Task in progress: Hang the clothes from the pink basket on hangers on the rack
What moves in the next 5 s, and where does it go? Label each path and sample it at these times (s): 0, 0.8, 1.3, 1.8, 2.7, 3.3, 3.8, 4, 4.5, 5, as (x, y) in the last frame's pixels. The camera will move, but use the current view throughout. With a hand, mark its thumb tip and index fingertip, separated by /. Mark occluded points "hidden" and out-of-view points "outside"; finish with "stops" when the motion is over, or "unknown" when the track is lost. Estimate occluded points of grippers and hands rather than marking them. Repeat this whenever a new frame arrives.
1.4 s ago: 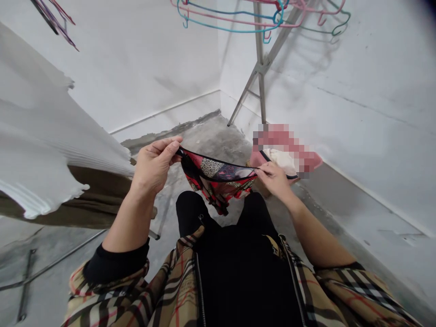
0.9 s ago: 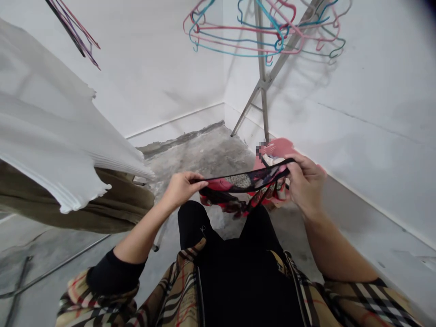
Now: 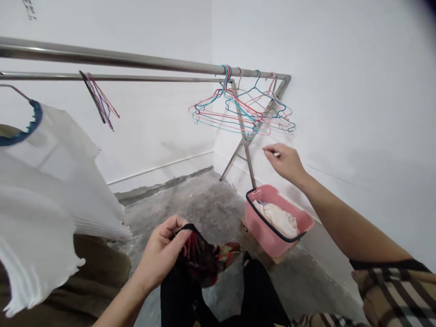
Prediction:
red patterned top: (203, 257) (167, 259) (169, 255) (180, 229) (221, 228) (206, 235) (206, 231) (208, 232) (219, 232) (233, 233)
turquoise hanger: (223, 114) (218, 118) (224, 130) (255, 230) (238, 217) (244, 208) (207, 212) (207, 211) (211, 214) (214, 207)
left hand: (194, 226)/(188, 236) (166, 215)/(160, 227) (166, 205)/(157, 213) (178, 186)/(172, 194) (215, 201)/(216, 198) (214, 197)/(218, 192) (184, 210)/(186, 206) (183, 211)/(184, 207) (186, 215)/(189, 212) (185, 215)/(184, 207)
right hand: (265, 153)/(260, 150) (237, 124)/(237, 123) (233, 135)/(231, 137) (258, 230)/(252, 233) (248, 204)/(247, 213) (210, 257)/(208, 240) (251, 229)/(250, 229) (255, 225)/(256, 225) (262, 217)/(256, 205) (268, 205)/(263, 206)

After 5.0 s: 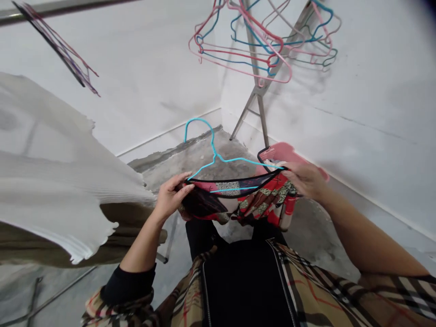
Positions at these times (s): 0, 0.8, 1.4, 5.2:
red patterned top: (242, 200) (243, 199) (185, 152) (142, 158)
turquoise hanger: (223, 172) (233, 165) (136, 40) (70, 68)
cream lace top: (291, 175) (291, 175) (291, 175) (225, 200)
left hand: (193, 186)/(191, 176) (181, 182)/(186, 178) (196, 198)/(187, 186) (222, 191)/(225, 193)
right hand: (282, 173)/(276, 173) (291, 168)/(282, 166) (177, 21)/(186, 43) (250, 207)/(243, 215)

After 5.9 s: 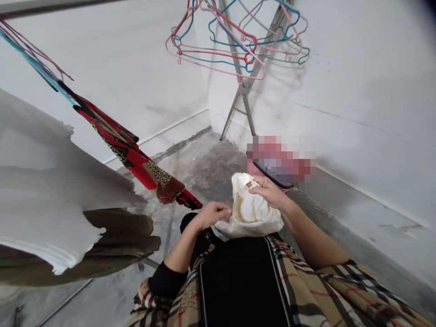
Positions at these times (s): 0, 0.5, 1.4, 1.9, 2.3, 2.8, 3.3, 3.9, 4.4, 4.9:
cream lace top: (251, 209) (239, 211) (225, 192) (213, 215) (210, 214) (200, 204) (199, 203) (209, 206) (213, 201) (208, 202)
light pink hanger: (217, 50) (217, 50) (217, 50) (211, 45) (227, 98) (247, 161) (255, 204) (258, 199) (260, 199) (241, 206)
left hand: (232, 211)/(232, 210) (228, 195)/(233, 195) (193, 179)/(199, 173) (206, 184)/(207, 182) (198, 184)/(200, 182) (186, 174)/(189, 173) (193, 175)/(195, 173) (198, 181)/(201, 177) (202, 180)/(203, 175) (237, 200)/(244, 194)
right hand: (249, 192)/(251, 189) (255, 198)/(241, 198) (262, 172)/(245, 170) (242, 70)/(247, 74) unknown

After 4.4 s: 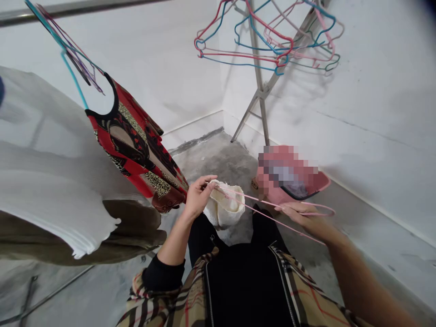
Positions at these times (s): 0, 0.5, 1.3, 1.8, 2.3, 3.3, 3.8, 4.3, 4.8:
cream lace top: (225, 205) (219, 206) (216, 219) (236, 215) (236, 212) (233, 212) (242, 214) (244, 214) (242, 209)
light pink hanger: (272, 209) (251, 212) (242, 213) (238, 198) (228, 201) (219, 198) (225, 209) (228, 212) (225, 205)
left hand: (216, 182)/(217, 177) (250, 208)/(258, 203) (248, 214)/(241, 213) (235, 198)/(237, 193) (228, 201)/(230, 197) (210, 204)/(211, 200) (215, 215)/(219, 214) (218, 221)/(224, 218) (215, 209)/(218, 206)
right hand: (280, 208)/(274, 213) (251, 205)/(251, 216) (248, 200)/(250, 217) (271, 196)/(270, 194) (254, 195)/(254, 197) (279, 192)/(279, 179) (281, 192)/(273, 182) (281, 192)/(273, 185) (278, 192)/(271, 187)

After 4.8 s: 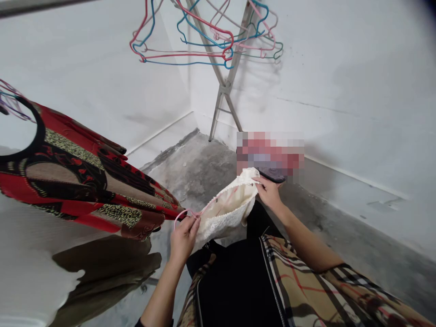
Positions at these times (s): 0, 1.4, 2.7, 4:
cream lace top: (227, 211) (233, 204) (197, 130) (138, 151)
light pink hanger: (208, 213) (226, 186) (145, 24) (101, 40)
left hand: (199, 220)/(202, 216) (185, 199)/(185, 192) (193, 218)/(193, 212) (211, 206)/(212, 204)
right hand: (257, 184)/(251, 180) (260, 177)/(254, 176) (219, 29)/(217, 30) (226, 161)/(224, 153)

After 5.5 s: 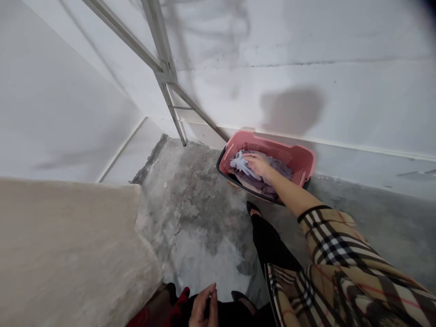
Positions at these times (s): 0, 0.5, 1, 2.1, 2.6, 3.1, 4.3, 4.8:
pale lavender garment: (253, 169) (310, 301) hidden hidden hidden hidden hidden hidden
left hand: (216, 297)/(215, 289) outside/(239, 279) unknown
right hand: (242, 157)/(240, 157) (358, 262)/(339, 250) unknown

